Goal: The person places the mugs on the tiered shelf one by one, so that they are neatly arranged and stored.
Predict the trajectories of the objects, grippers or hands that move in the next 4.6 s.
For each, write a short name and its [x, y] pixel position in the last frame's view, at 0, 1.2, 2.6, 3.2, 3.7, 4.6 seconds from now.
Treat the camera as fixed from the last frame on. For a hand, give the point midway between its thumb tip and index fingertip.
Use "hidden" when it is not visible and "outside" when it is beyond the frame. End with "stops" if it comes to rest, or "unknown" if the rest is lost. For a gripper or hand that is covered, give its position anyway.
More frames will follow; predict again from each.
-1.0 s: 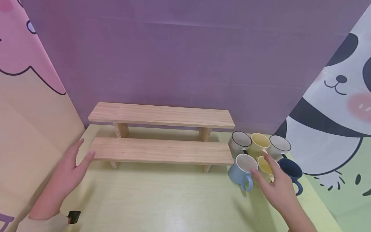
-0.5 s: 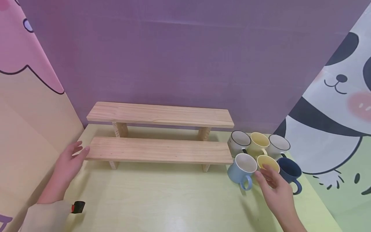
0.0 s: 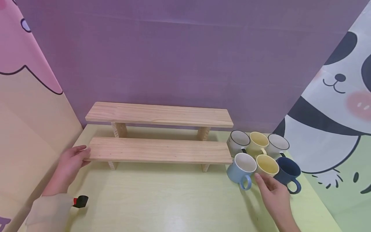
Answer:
light blue mug: [242, 169] [242, 168] [242, 146] [226, 119] [211, 106] [202, 105]
right hand: [260, 172] [248, 175] [251, 157] [234, 129] [218, 111] [208, 109]

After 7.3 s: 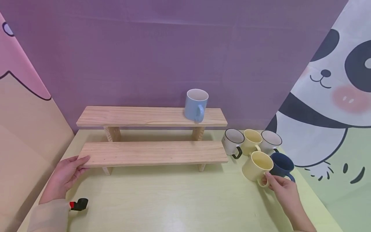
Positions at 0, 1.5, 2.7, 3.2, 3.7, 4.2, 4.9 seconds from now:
yellow mug: [258, 167] [253, 159] [199, 144] [173, 127] [166, 106] [162, 101] [159, 104]
right hand: [269, 173] [262, 168] [213, 153] [186, 134] [173, 112] [165, 105] [162, 107]

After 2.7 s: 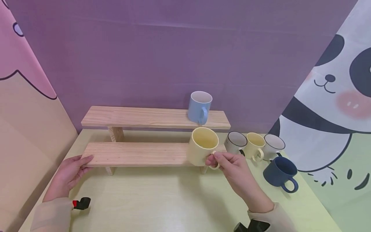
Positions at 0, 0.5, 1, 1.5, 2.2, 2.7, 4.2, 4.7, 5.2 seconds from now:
yellow mug: [203, 146] [177, 129] [170, 108] [166, 102] [163, 105] stops
right hand: [216, 155] [190, 136] [177, 114] [169, 106] [166, 109] [168, 111] [237, 137] [276, 148] [300, 164]

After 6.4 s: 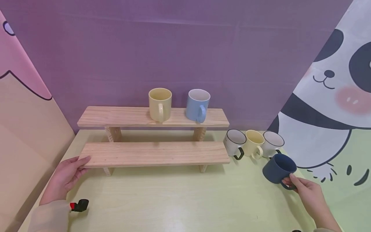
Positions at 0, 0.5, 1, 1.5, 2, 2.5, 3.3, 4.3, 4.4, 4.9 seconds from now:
dark blue mug: [279, 168] [278, 170] [272, 164] [254, 157] [225, 155] [186, 151] [120, 129] [114, 99] stops
right hand: [289, 176] [287, 176] [283, 173] [267, 167] [242, 165] [206, 160] [134, 135] [116, 105] [116, 104] [120, 107]

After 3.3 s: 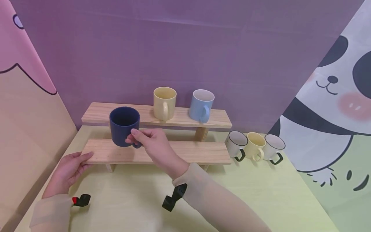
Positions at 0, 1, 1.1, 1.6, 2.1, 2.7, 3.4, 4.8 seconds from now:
dark blue mug: [125, 126] [119, 96] [119, 96] [120, 98] stops
right hand: [139, 133] [120, 102] [120, 102] [124, 104] [136, 108] [165, 121] [222, 134] [245, 149]

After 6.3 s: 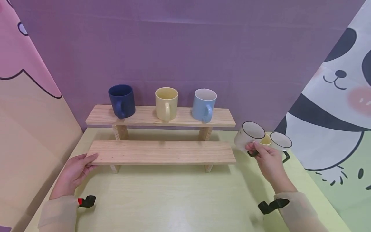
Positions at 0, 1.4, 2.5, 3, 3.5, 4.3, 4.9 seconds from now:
white mug with black rim and handle: [249, 137] [206, 144] stops
right hand: [255, 142] [213, 152] [209, 151] [229, 149] [259, 147] [273, 147] [265, 148]

